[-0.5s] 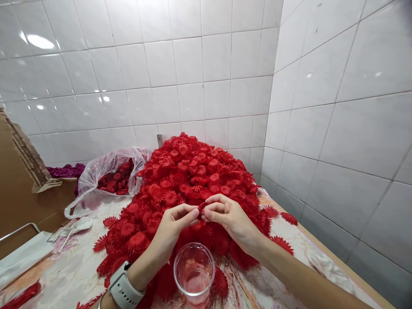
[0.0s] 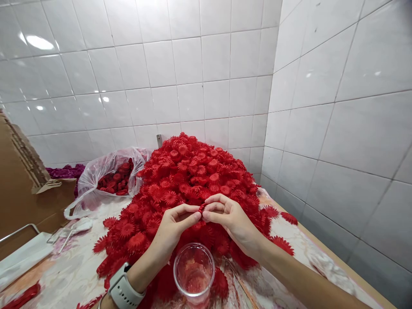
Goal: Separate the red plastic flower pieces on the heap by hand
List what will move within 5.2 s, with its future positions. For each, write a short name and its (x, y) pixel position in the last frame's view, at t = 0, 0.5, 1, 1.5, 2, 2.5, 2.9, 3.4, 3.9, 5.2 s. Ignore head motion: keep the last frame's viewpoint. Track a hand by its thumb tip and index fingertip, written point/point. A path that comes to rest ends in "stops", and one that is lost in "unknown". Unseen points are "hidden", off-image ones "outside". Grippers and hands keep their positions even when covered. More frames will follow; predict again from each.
red plastic flower piece: hidden hidden hidden hidden hidden hidden (198, 203) (203, 208) (203, 211) hidden
left hand: (202, 215)/(202, 212) (203, 216)/(203, 212) (195, 210)/(194, 210) (190, 205)/(188, 208) (184, 204)/(187, 206) (169, 192)/(170, 193) (193, 207)/(196, 203) (200, 217)/(205, 214) (199, 215)/(204, 213) (179, 200)/(180, 200)
right hand: (204, 215)/(206, 204) (204, 216)/(206, 204) (209, 211)/(209, 199) (212, 207)/(213, 196) (209, 214)/(213, 205) (223, 188)/(226, 185) (205, 209)/(207, 203) (204, 214)/(212, 204) (204, 216)/(205, 203) (224, 190)/(224, 187)

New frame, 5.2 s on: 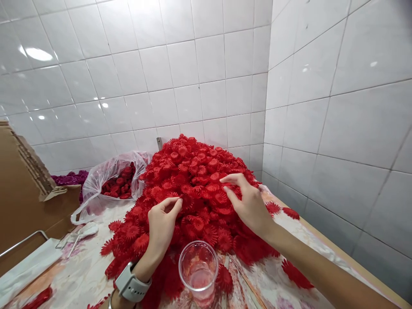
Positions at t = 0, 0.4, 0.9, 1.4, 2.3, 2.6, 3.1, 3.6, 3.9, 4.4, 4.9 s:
left hand: (181, 200)/(182, 200) (201, 214)/(204, 207) (200, 213)/(204, 212) (200, 212)/(199, 213) (206, 215)/(208, 212) (204, 213)/(207, 212) (207, 217)/(206, 214) (192, 204)/(191, 207) (192, 203)/(191, 205) (191, 184)/(189, 185) (198, 201)/(201, 194)
right hand: (225, 188)/(224, 185) (202, 216)/(202, 216) (207, 210)/(210, 207) (203, 213)/(203, 217) (206, 214)/(215, 206) (208, 213)/(210, 202) (209, 216)/(210, 203) (213, 206)/(220, 198) (214, 211)/(219, 202) (221, 187)/(224, 185) (198, 194)/(206, 187)

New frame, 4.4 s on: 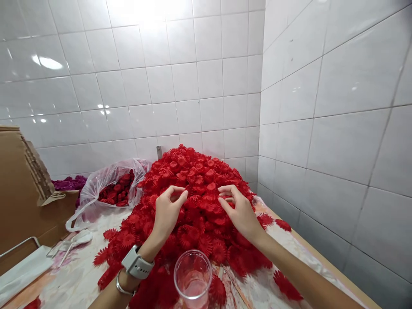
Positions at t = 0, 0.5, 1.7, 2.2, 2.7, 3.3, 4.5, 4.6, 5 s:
red plastic flower piece: hidden (197, 201) (200, 209) (197, 206) (195, 218) hidden hidden hidden hidden
red plastic flower piece: hidden hidden hidden hidden hidden (199, 204) (193, 215) (192, 215) (186, 202)
left hand: (189, 193)/(188, 194) (195, 209)/(199, 203) (200, 213)/(202, 210) (189, 204)/(189, 203) (178, 201)/(179, 201) (198, 213)/(203, 207) (187, 205)/(187, 205) (186, 205)/(186, 205) (186, 199)/(182, 200)
right hand: (217, 197)/(220, 195) (196, 203)/(204, 197) (201, 209)/(205, 203) (201, 208)/(209, 204) (200, 214)/(205, 209) (200, 209)/(209, 206) (199, 220)/(209, 210) (201, 222)/(210, 211) (208, 204)/(214, 199)

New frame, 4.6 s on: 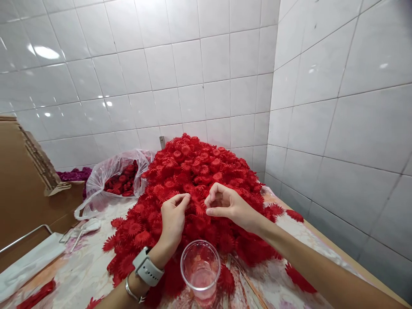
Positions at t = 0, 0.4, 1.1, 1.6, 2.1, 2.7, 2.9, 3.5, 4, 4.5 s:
red plastic flower piece: (197, 205) (190, 192) (200, 199) (200, 205) (204, 203) (204, 192) (203, 194) stops
left hand: (190, 195)/(190, 195) (190, 189)/(186, 190) (203, 199)/(199, 204) (207, 208)/(203, 210) (202, 200)/(203, 204) (204, 200)/(204, 190) (202, 199)/(197, 199) (196, 199)/(195, 196) (206, 204)/(203, 194) (205, 202)/(196, 187)
right hand: (206, 213)/(216, 201) (213, 194)/(221, 189) (214, 193)/(219, 189) (206, 205)/(209, 211) (216, 190)/(217, 199) (210, 197)/(207, 197) (211, 196)/(207, 194) (216, 191)/(212, 193) (211, 203)/(211, 193) (208, 202)/(212, 193)

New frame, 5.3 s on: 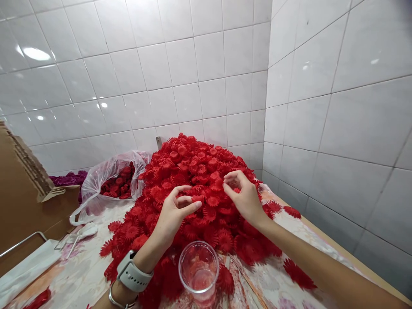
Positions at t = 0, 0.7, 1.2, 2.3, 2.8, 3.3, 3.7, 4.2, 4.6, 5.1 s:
stack of red plastic flower pieces: hidden hidden hidden (120, 176) (185, 177) (205, 193) (201, 196) (205, 196) (210, 204) (207, 195)
left hand: (201, 202)/(193, 191) (178, 195)/(185, 192) (133, 178)/(136, 171) (126, 175)/(127, 174) (193, 179)/(192, 170) (206, 199)/(207, 190) (207, 204)/(202, 184) (207, 204)/(206, 192) (210, 204)/(209, 204) (208, 200)/(208, 194)
right hand: (223, 186)/(224, 183) (221, 192)/(214, 192) (222, 198)/(212, 198) (216, 203)/(208, 206) (219, 201)/(212, 205) (208, 200)/(209, 190) (207, 204)/(209, 192) (206, 206)/(208, 190) (208, 206)/(214, 202) (208, 202)/(213, 187)

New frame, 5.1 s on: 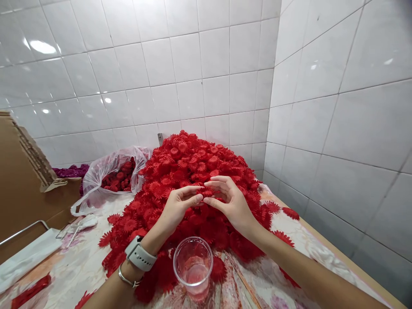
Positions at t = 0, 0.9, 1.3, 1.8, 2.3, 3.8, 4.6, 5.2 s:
stack of red plastic flower pieces: (205, 192) (202, 189) (189, 185) (186, 191) (192, 196) (195, 195) (199, 200) (199, 203)
left hand: (205, 197)/(206, 191) (199, 191)/(198, 184) (185, 186)/(186, 182) (181, 185)/(183, 183) (185, 183)/(197, 183) (199, 192)/(205, 189) (202, 199)/(210, 197) (204, 199)/(211, 198)
right hand: (205, 199)/(211, 184) (208, 197)/(207, 186) (177, 286)/(185, 277) outside/(179, 286) (198, 194)/(189, 191) (206, 204)/(196, 199) (208, 203)/(201, 203) (206, 206)/(198, 204)

